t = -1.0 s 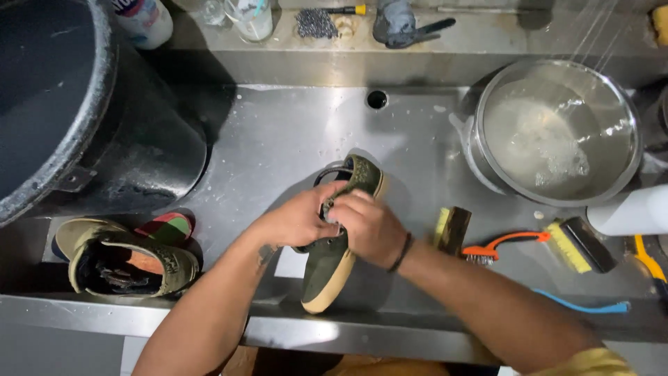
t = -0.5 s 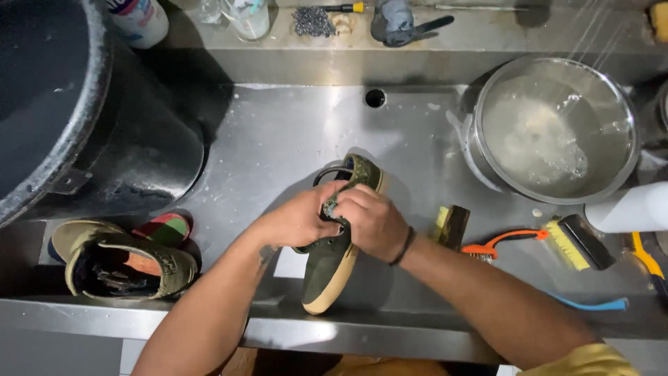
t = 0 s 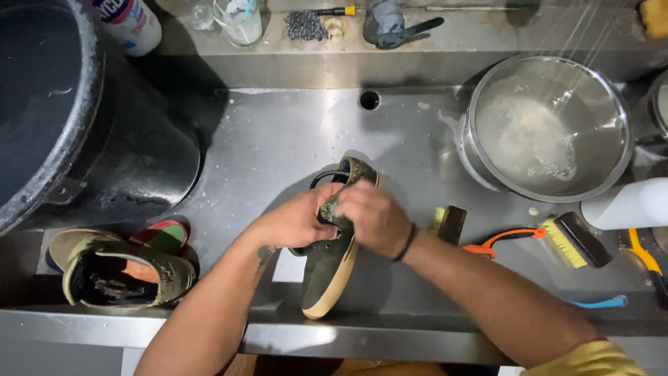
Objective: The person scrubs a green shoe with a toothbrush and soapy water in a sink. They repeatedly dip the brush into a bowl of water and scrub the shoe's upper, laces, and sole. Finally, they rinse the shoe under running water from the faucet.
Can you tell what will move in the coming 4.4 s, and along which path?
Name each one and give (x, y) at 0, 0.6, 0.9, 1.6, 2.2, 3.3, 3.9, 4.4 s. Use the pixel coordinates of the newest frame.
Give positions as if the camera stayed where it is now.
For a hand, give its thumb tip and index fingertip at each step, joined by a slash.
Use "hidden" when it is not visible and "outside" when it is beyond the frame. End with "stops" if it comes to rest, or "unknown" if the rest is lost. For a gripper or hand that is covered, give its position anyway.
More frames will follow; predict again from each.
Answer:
green sneaker with tan sole: (334, 243) (318, 246) (320, 245) (339, 212) (335, 224) (352, 193) (333, 234) (320, 229)
small pale green scrub pad: (334, 208) (344, 184) (356, 184) (383, 142) (353, 215) (359, 202) (351, 199) (332, 227)
black spring shoe tree: (325, 175) (321, 178) (320, 181) (327, 156) (316, 181) (325, 148) hidden hidden
left hand: (340, 232)/(348, 189) (324, 238)/(345, 194) (318, 235)/(343, 189) (322, 222)/(357, 180) (367, 250)/(330, 239) (346, 167)/(349, 191) (337, 161)/(351, 186) (303, 201)/(287, 224)
right hand: (349, 207)/(336, 211) (350, 188)/(342, 189) (364, 174)/(350, 179) (390, 149)/(387, 140) (346, 231)/(347, 213) (411, 210)/(363, 192) (384, 190)/(349, 191) (365, 214)/(337, 223)

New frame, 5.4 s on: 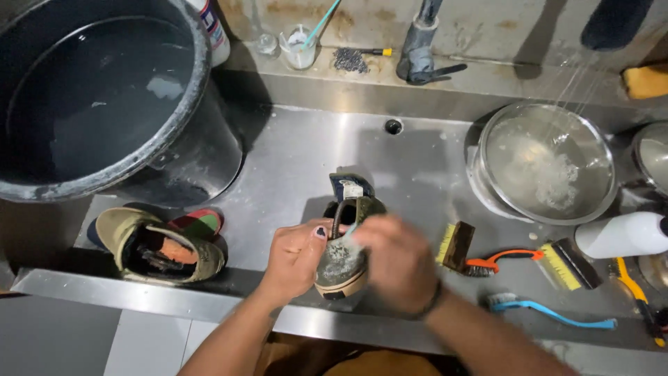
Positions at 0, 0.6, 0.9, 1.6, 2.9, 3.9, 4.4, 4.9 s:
green sneaker with tan sole: (345, 249) (333, 252) (329, 256) (341, 236) (365, 205) (335, 229) (389, 186) (387, 179)
small pale green scrub pad: (350, 241) (343, 223) (335, 229) (356, 219) hidden (375, 56) stops
black spring shoe tree: hidden (310, 222) (309, 226) (311, 211) hidden (335, 220) (435, 153) (641, 116)
left hand: (321, 228)/(321, 264) (313, 254)/(313, 235) (312, 262)/(325, 228) (313, 239)/(329, 210) (357, 217)/(358, 200) (293, 274)/(312, 211) (398, 188)/(383, 134) (384, 200)/(356, 128)
right hand: (373, 237)/(350, 238) (349, 217)/(337, 222) (340, 223)/(333, 235) (358, 216)/(350, 226) (374, 89)/(369, 89) (334, 216)/(335, 221) (439, 155)/(445, 163) outside

